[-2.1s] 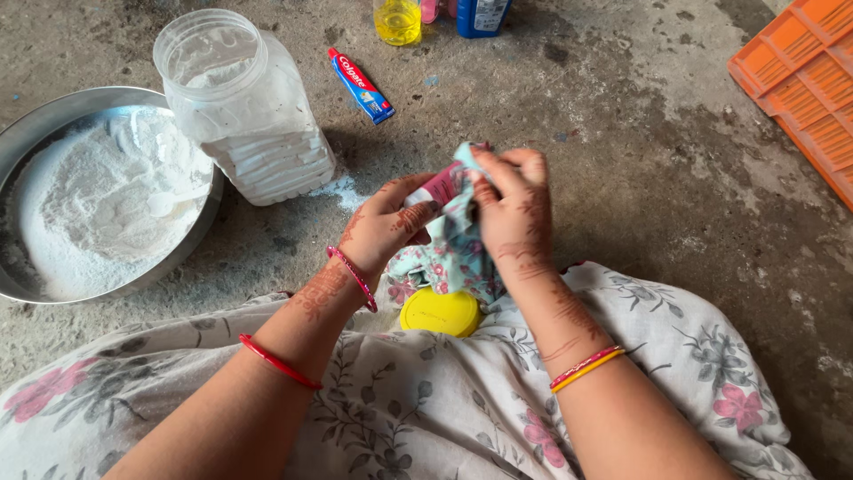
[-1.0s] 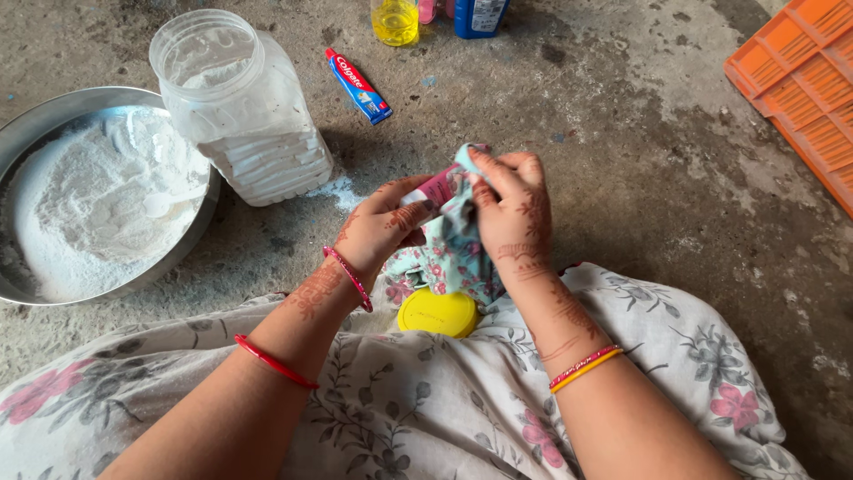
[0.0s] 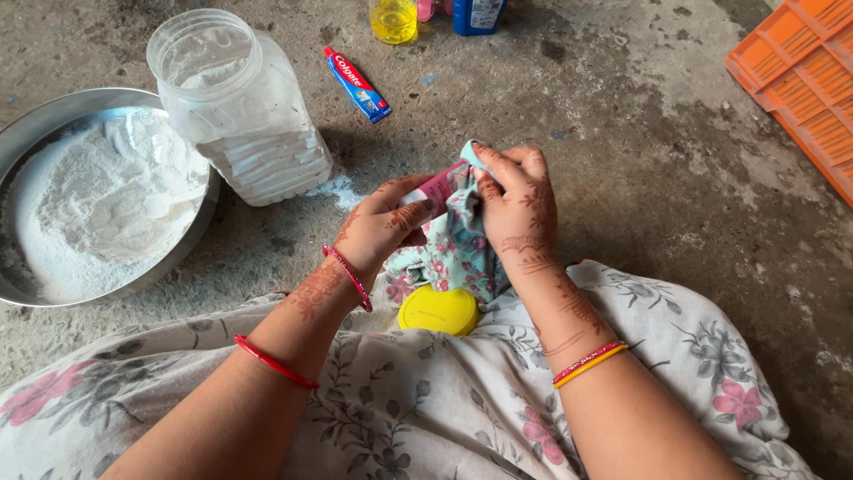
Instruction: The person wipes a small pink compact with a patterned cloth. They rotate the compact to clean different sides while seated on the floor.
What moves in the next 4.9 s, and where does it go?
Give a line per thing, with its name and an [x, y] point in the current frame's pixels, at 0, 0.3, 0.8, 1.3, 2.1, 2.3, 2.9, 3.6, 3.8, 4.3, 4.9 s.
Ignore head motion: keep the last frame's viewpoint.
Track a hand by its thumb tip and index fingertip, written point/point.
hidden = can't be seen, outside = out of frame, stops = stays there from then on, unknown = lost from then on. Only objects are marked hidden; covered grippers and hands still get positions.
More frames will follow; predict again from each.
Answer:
pink cosmetic tube: [441, 184] [454, 164] [454, 164] [454, 163] [441, 184] [456, 163] [454, 164] [439, 186] [453, 165] stops
light blue floral cloth: [457, 237] [427, 241] [426, 243] [424, 244] [451, 240] [423, 246] [430, 242] [454, 240] [423, 248] stops
left hand: [425, 206]/[431, 185] [421, 196]/[422, 172] [420, 197]/[420, 171] [418, 198]/[419, 171] [422, 205]/[428, 185] [419, 200]/[420, 175] [418, 200]/[422, 175] [425, 210]/[430, 188] [417, 202]/[419, 175] [422, 202]/[423, 177] [415, 202]/[416, 180]
right hand: [476, 171]/[474, 142] [440, 202]/[426, 176] [438, 205]/[424, 179] [434, 206]/[420, 177] [461, 184]/[456, 152] [436, 207]/[420, 179] [447, 200]/[434, 170] [470, 174]/[468, 144] [436, 212]/[420, 183] [441, 207]/[425, 178] [432, 211]/[417, 185]

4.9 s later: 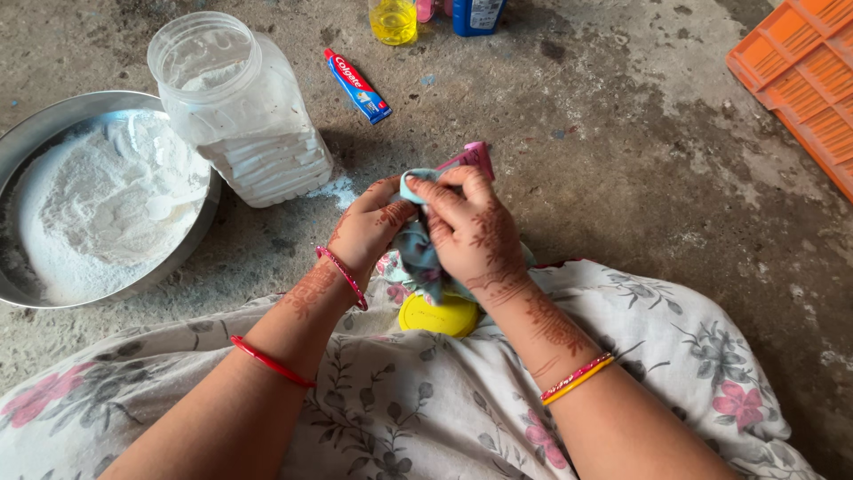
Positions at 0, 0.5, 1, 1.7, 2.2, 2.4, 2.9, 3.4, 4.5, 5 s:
pink cosmetic tube: [454, 165] [455, 164] [456, 164] [437, 184] stops
light blue floral cloth: [418, 248] [419, 247] [420, 246] [451, 238] [446, 237] [448, 237] [451, 237] [451, 238] [440, 238] [443, 238]
left hand: [415, 202]/[416, 180] [417, 199]/[417, 175] [418, 200]/[419, 174] [420, 202]/[428, 183] [419, 201]/[427, 180] [420, 203]/[428, 184] [424, 206]/[428, 186] [425, 208]/[432, 186] [419, 202]/[426, 182] [416, 203]/[425, 183]
right hand: [431, 211]/[416, 185] [432, 210]/[417, 182] [434, 211]/[417, 183] [468, 182]/[462, 149] [463, 183]/[455, 151] [465, 182]/[461, 149] [466, 184]/[460, 151] [468, 182]/[460, 149] [456, 196]/[441, 165] [456, 193]/[445, 162]

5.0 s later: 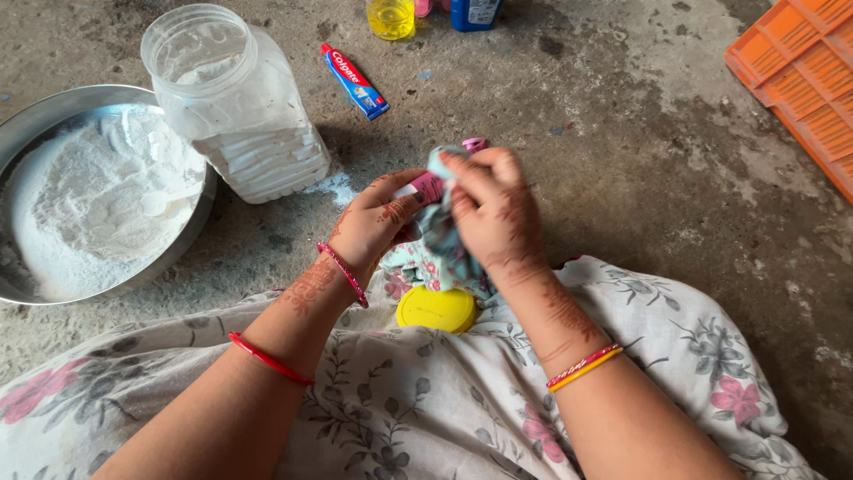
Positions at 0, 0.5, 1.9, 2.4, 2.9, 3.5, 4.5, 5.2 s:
pink cosmetic tube: [433, 184] [431, 184] [439, 180] [443, 186] [437, 172] [437, 158] [436, 163] [438, 156]
light blue floral cloth: [441, 235] [439, 235] [446, 238] [452, 238] [449, 234] [459, 221] [447, 237] [427, 235]
left hand: [414, 199]/[424, 179] [415, 198]/[423, 176] [422, 200]/[422, 177] [427, 222]/[423, 187] [408, 188]/[417, 174] [398, 180]/[410, 170] stops
right hand: [454, 189]/[443, 158] [453, 190]/[441, 156] [460, 190]/[457, 141] [472, 189]/[455, 146] [473, 181]/[465, 135] [496, 176]/[494, 127] [462, 182]/[462, 126] [446, 204]/[433, 151]

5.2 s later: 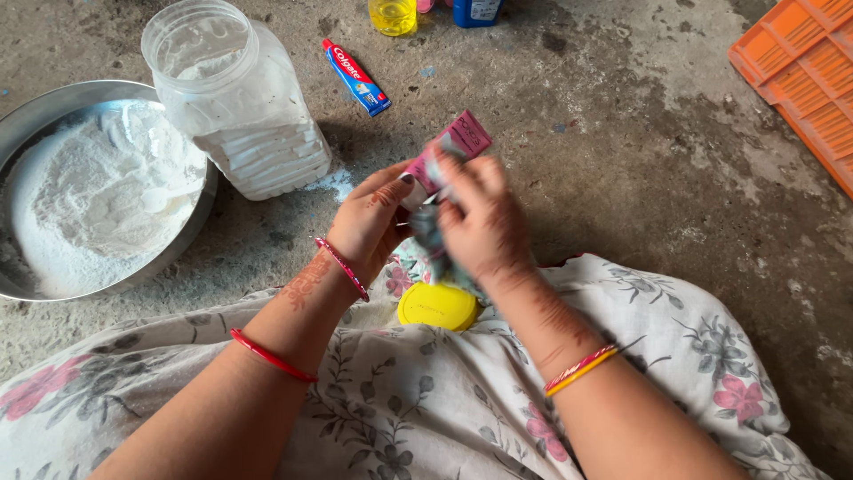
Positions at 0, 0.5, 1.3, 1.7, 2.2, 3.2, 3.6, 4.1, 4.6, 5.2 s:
pink cosmetic tube: [441, 156] [440, 152] [444, 169] [444, 155] [440, 144] [433, 174] [433, 154] [414, 216] [406, 225] [429, 160]
light blue floral cloth: [431, 235] [419, 232] [454, 230] [437, 224] [433, 220] [437, 233] [420, 233] [424, 248] [424, 242] [446, 224]
left hand: [404, 180]/[418, 166] [400, 181]/[415, 165] [412, 187]/[427, 173] [404, 179]/[419, 160] [392, 174]/[411, 157] [415, 196]/[420, 167] [391, 185]/[382, 164] [411, 210]/[400, 187] [387, 224]/[383, 214] [396, 180]/[402, 160]
right hand: [449, 204]/[436, 151] [445, 214]/[424, 162] [482, 178]/[475, 122] [468, 190]/[446, 136] [461, 185]/[441, 133] [467, 184]/[448, 130] [443, 207]/[421, 163] [439, 227]/[405, 186] [426, 215]/[431, 166] [465, 169]/[470, 125]

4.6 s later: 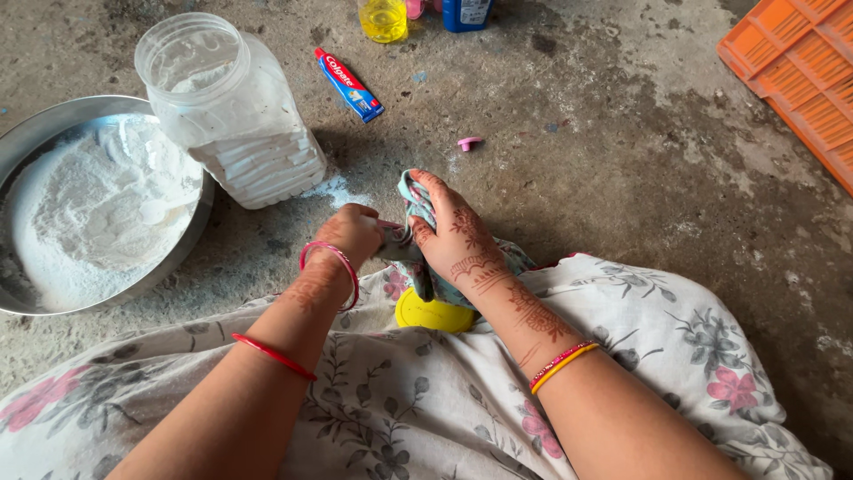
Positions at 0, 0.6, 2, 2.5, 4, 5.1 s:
pink cosmetic tube: [396, 229] [415, 164] [418, 162] [416, 164] [427, 158] [428, 180]
light blue floral cloth: [413, 245] [434, 226] [423, 232] [420, 233] [422, 237] [453, 227]
left hand: [378, 228]/[374, 218] [383, 184]/[388, 165] [392, 187]/[404, 166] [391, 187]/[402, 165] [397, 195]/[406, 165] [410, 205]/[418, 174]
right hand: [414, 219]/[417, 170] [450, 172]/[452, 129] [438, 185]/[428, 139] [436, 185]/[423, 144] [435, 195]/[425, 159] [464, 161]/[462, 126]

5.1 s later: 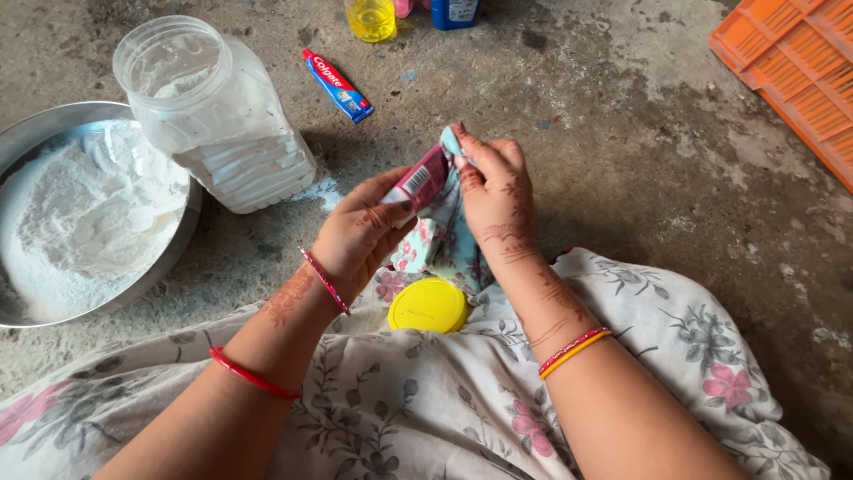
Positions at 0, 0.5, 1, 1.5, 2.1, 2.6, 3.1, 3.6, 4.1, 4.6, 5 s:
light blue floral cloth: [448, 227] [446, 232] [443, 233] [441, 233] [450, 234] [446, 237] [442, 239] [442, 239] [442, 239] [441, 239] [421, 240]
right hand: [458, 160]/[455, 124] [460, 168]/[453, 136] [455, 169]/[446, 133] [453, 171]/[444, 136] [460, 169]/[454, 134] [454, 169]/[448, 137] [450, 174]/[441, 141] [452, 173]/[444, 138] [454, 173]/[443, 140] [451, 175]/[441, 137] [436, 196]/[418, 156]

